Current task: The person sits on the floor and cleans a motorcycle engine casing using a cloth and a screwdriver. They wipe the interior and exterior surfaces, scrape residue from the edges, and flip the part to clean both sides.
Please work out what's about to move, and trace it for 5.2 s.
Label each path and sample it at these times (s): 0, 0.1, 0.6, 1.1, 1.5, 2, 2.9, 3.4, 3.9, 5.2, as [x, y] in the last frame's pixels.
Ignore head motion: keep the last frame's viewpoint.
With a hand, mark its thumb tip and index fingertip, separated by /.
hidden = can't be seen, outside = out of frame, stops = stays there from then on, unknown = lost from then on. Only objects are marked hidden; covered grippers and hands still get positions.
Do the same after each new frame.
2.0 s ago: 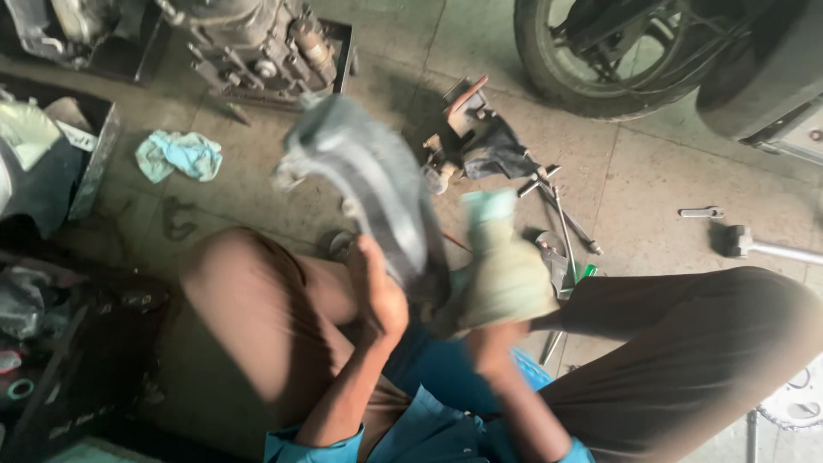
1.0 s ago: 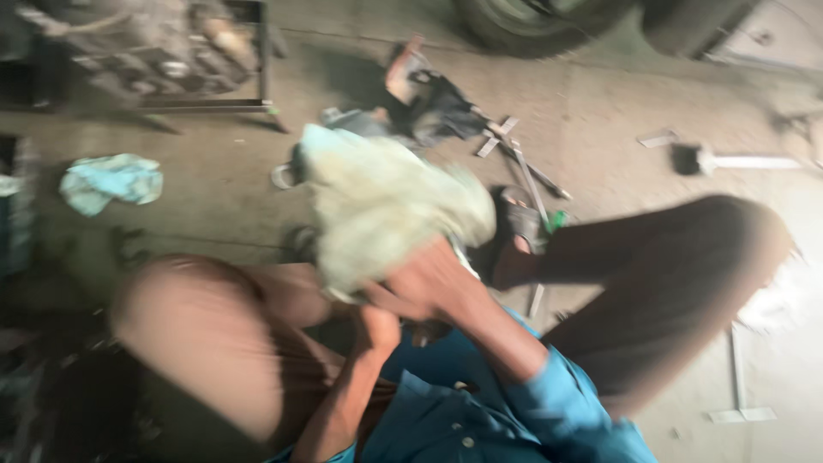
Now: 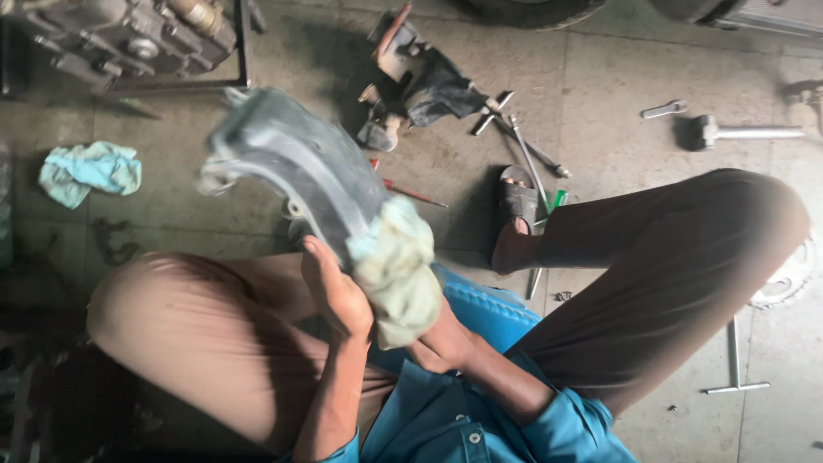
dark grey ribbed engine casing: [315, 180] [318, 178] [338, 208] [338, 209] [337, 180] [326, 187] [310, 186] [323, 178] [358, 227] [258, 158]
pale green cleaning cloth: [399, 270] [417, 293] [486, 211] [451, 255] [411, 267] [429, 317] [463, 259] [437, 285] [457, 224] [419, 296]
left hand: [328, 245]/[333, 218] [312, 244]/[315, 214] [275, 236]/[311, 209] [262, 233]/[300, 197] [321, 241]/[356, 204] [280, 242]/[311, 205] [240, 254]/[279, 207] [280, 259]/[302, 226] [356, 297]/[358, 261] [345, 268]/[331, 253]
right hand: [398, 328]/[378, 290] [411, 338]/[392, 308] [491, 227]/[500, 203] [430, 248]/[434, 204] [372, 317]/[390, 235] [387, 375]/[378, 319] [457, 269]/[463, 265] [419, 342]/[419, 260] [446, 252]/[449, 219] [397, 298]/[384, 275]

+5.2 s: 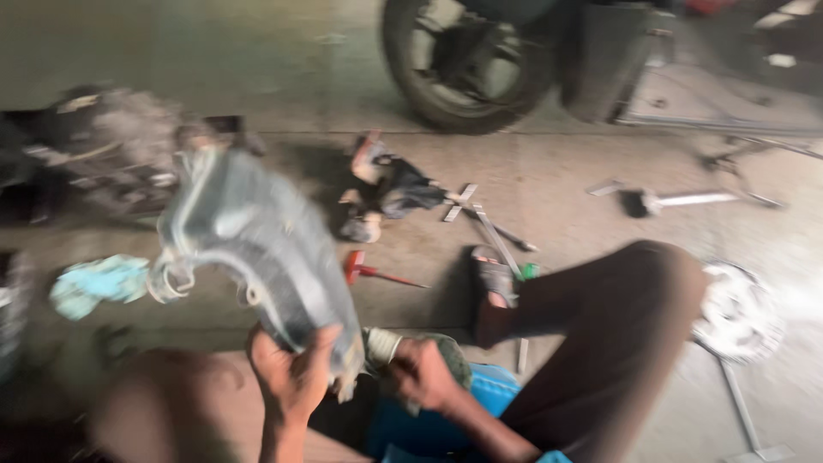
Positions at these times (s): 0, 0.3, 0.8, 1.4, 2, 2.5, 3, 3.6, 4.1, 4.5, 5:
dark grey ribbed engine casing: [270, 244] [360, 239] [388, 232] [420, 257] [387, 317] [389, 280] [396, 277] [345, 214] [325, 223] [293, 240] [295, 246]
pale green cleaning cloth: [411, 358] [391, 339] [376, 317] [423, 324] [407, 373] [404, 353] [397, 350] [291, 233] [337, 278] [327, 296] [342, 279]
left hand: [340, 325]/[328, 315] [379, 303]/[365, 301] [361, 320]/[340, 293] [416, 339]/[423, 307] [409, 362]/[403, 342] [419, 357]/[410, 340] [342, 289]/[340, 278] [277, 245]/[280, 224] [281, 248]/[286, 241] [243, 258]/[262, 261] [258, 265]/[244, 238]
right hand: [392, 361]/[378, 341] [434, 313]/[399, 294] [423, 278]/[400, 260] [451, 267]/[441, 259] [424, 314]/[415, 301] [426, 287]/[421, 281] [409, 320]/[397, 305] [299, 295]/[298, 242] [347, 295]/[336, 275] [359, 324]/[332, 307] [390, 287]/[388, 271]

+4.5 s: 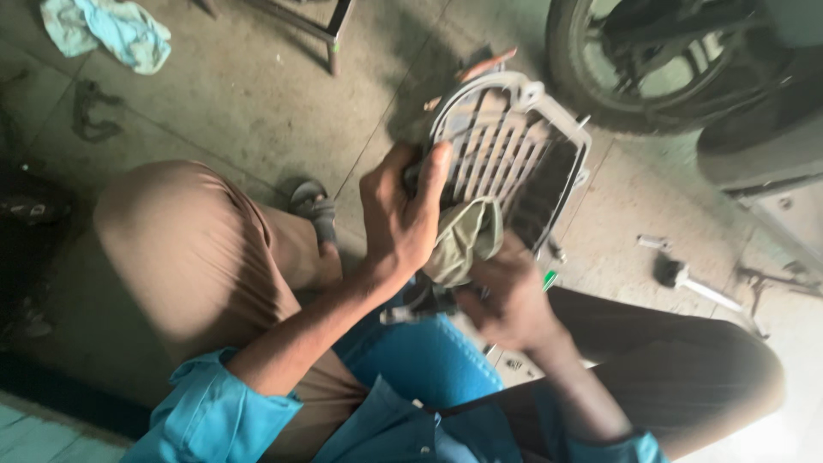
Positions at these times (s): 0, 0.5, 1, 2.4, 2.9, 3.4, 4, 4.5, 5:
dark grey ribbed engine casing: [502, 174] [521, 187] [508, 197] [482, 190] [509, 167] [509, 281] [505, 324] [511, 329] [500, 318]
pale green cleaning cloth: [463, 242] [528, 252] [490, 252] [519, 246] [556, 244] [599, 258] [552, 227] [551, 242] [598, 239]
left hand: [447, 153]/[440, 164] [477, 177]/[466, 135] [466, 166]/[461, 167] [454, 163]/[443, 141] [484, 129]/[473, 87] [522, 255]/[563, 189] [513, 300]/[556, 254] [515, 307]/[561, 256] [509, 286]/[546, 238]
right hand: [473, 290]/[463, 257] [585, 300]/[591, 284] [538, 244]/[548, 250] [584, 274]/[615, 259] [647, 300]/[646, 295] [691, 259]/[692, 257] [648, 278]/[653, 272] [629, 276]/[630, 269] [697, 246]/[693, 250]

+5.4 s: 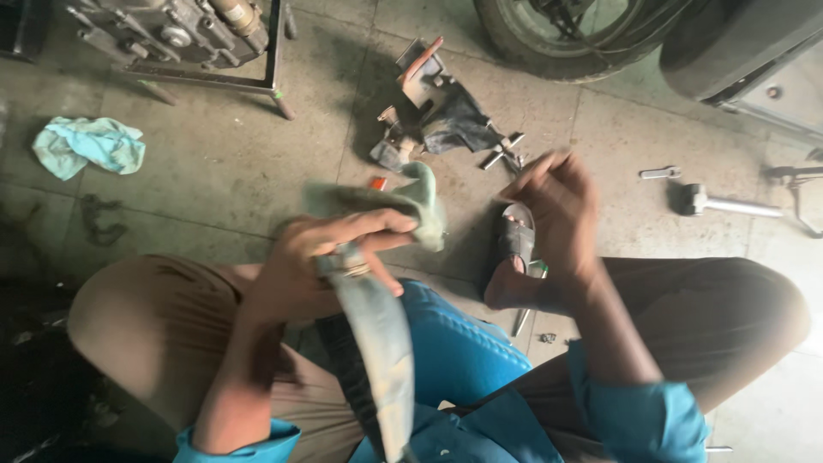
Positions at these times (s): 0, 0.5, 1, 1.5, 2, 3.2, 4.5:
dark grey ribbed engine casing: [366, 347] [379, 346] [382, 308] [346, 250] [372, 226] [449, 218] [446, 195]
pale green cleaning cloth: [405, 206] [440, 211] [470, 246] [465, 243] [480, 214] [436, 269] [451, 265]
left hand: [387, 293]/[401, 222] [395, 300]/[415, 228] [391, 265]/[356, 141] [315, 191]/[293, 169] [308, 176]/[322, 172] [382, 254]/[398, 202] [386, 197]/[398, 164]
right hand: [538, 182]/[537, 182] [415, 263]/[418, 240] [502, 196]/[481, 199] [454, 219]/[467, 199] [446, 230]/[454, 200] [386, 293]/[386, 258] [415, 303]/[410, 269]

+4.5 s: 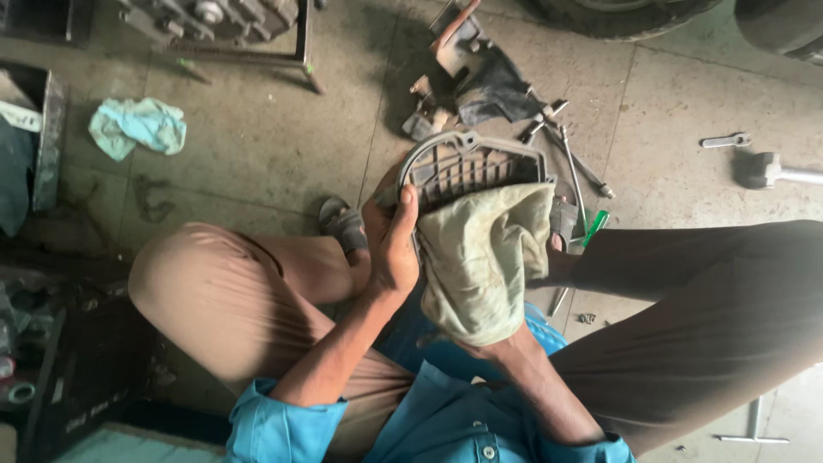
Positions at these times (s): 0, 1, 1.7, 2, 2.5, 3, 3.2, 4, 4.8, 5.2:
dark grey ribbed engine casing: [473, 186] [462, 232] [449, 223] [448, 196] [452, 180] [414, 137] [415, 153] [431, 179] [452, 209] [457, 240]
pale green cleaning cloth: [478, 257] [506, 215] [499, 205] [481, 213] [483, 156] [468, 187] [465, 207] [450, 193] [453, 239] [478, 263]
left hand: [411, 189]/[424, 154] [443, 212]/[448, 179] [422, 200]/[431, 172] [407, 186]/[418, 157] [407, 154]/[419, 132] [360, 133]/[368, 92] [354, 137]/[364, 96] [371, 187]/[381, 139] [418, 224]/[411, 160] [429, 256]/[423, 194]
right hand: [441, 295]/[436, 261] [449, 219]/[457, 195] [461, 220]/[461, 200] [442, 215]/[449, 194] [444, 178]/[441, 165] [535, 228]/[505, 171] [498, 225]/[506, 188] [412, 208]/[433, 178] [424, 259]/[426, 245] [473, 240]/[486, 231]

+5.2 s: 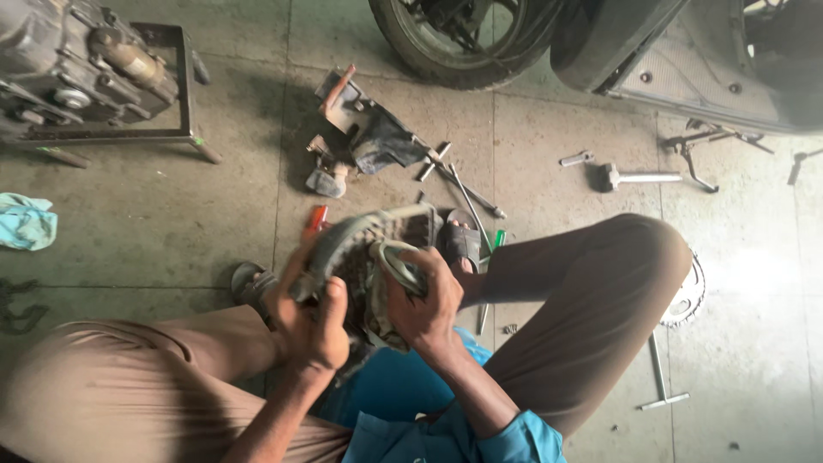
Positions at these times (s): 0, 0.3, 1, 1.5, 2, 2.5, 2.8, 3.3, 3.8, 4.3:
dark grey ribbed engine casing: [366, 264] [389, 278] [406, 279] [380, 266] [385, 261] [295, 265] [292, 256] [360, 172] [280, 176] [311, 159]
pale green cleaning cloth: [396, 283] [385, 291] [421, 313] [390, 299] [431, 303] [403, 286] [407, 289] [393, 291] [425, 274] [322, 258]
left hand: [341, 283]/[328, 229] [354, 286]/[348, 246] [358, 283]/[359, 250] [328, 272]/[339, 239] [311, 265]/[328, 232] [222, 273]/[221, 227] [189, 256]/[210, 214] [341, 276]/[302, 198] [315, 240]/[312, 211] [311, 225]/[310, 216]
right hand: [388, 263]/[396, 252] [388, 283]/[379, 269] [391, 299]/[391, 285] [363, 274]/[351, 262] [339, 279]/[326, 265] [420, 320]/[402, 311] [387, 261]/[397, 241] [404, 223]/[391, 220] [438, 215]/[437, 234] [338, 271]/[308, 248]

